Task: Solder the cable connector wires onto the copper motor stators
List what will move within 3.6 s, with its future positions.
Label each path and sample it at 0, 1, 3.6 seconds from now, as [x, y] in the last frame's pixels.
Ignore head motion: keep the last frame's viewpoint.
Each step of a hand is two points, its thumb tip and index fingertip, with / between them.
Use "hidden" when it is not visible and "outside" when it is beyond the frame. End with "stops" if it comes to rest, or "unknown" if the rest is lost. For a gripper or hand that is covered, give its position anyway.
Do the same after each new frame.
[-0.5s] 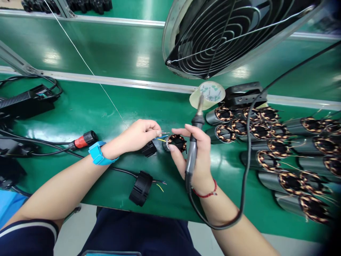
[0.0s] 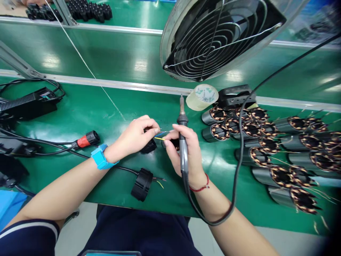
gray soldering iron: [183, 144] [194, 143] hidden
black cable cap with colored wires: [149, 146] [152, 151] [154, 153]
left hand: [159, 130]/[159, 135] [165, 140]/[164, 146] [161, 139]/[160, 147]
right hand: [166, 142]/[171, 126] [169, 143]/[184, 120] unknown

